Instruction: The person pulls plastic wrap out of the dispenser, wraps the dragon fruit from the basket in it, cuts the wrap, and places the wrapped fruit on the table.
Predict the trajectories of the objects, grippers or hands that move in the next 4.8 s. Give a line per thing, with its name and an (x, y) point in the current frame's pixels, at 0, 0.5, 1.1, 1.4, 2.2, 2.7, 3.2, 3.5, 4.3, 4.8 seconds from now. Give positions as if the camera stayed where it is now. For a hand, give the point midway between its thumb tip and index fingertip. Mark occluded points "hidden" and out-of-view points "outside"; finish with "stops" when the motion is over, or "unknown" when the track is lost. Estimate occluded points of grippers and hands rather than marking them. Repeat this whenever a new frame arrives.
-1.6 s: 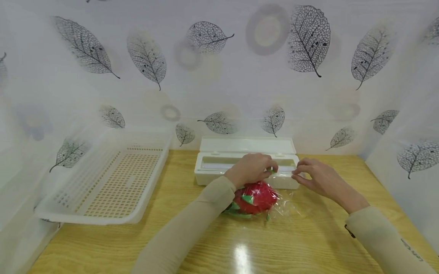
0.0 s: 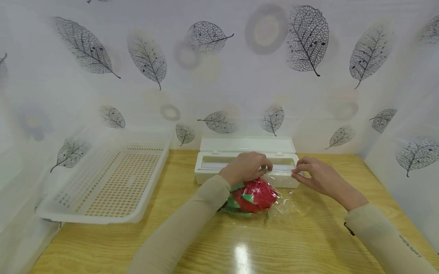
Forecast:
left hand: (269, 172) (266, 172) (264, 172) (263, 172) (261, 172) (260, 172) (259, 172) stops

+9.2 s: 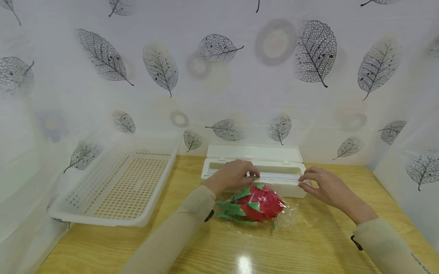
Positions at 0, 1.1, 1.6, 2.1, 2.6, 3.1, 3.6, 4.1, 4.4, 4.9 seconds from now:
left hand: (257, 180) (255, 180) (253, 180) (252, 180) (252, 179) (251, 179) (250, 180) (250, 180) stops

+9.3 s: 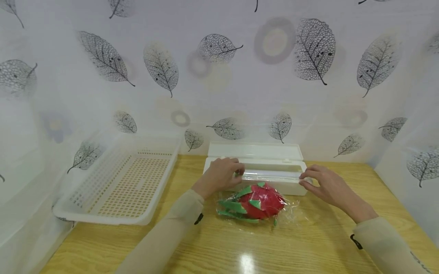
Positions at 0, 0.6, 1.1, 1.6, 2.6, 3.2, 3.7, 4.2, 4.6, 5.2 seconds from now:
left hand: (242, 177) (239, 177) (238, 177) (237, 177) (235, 177) (234, 177) stops

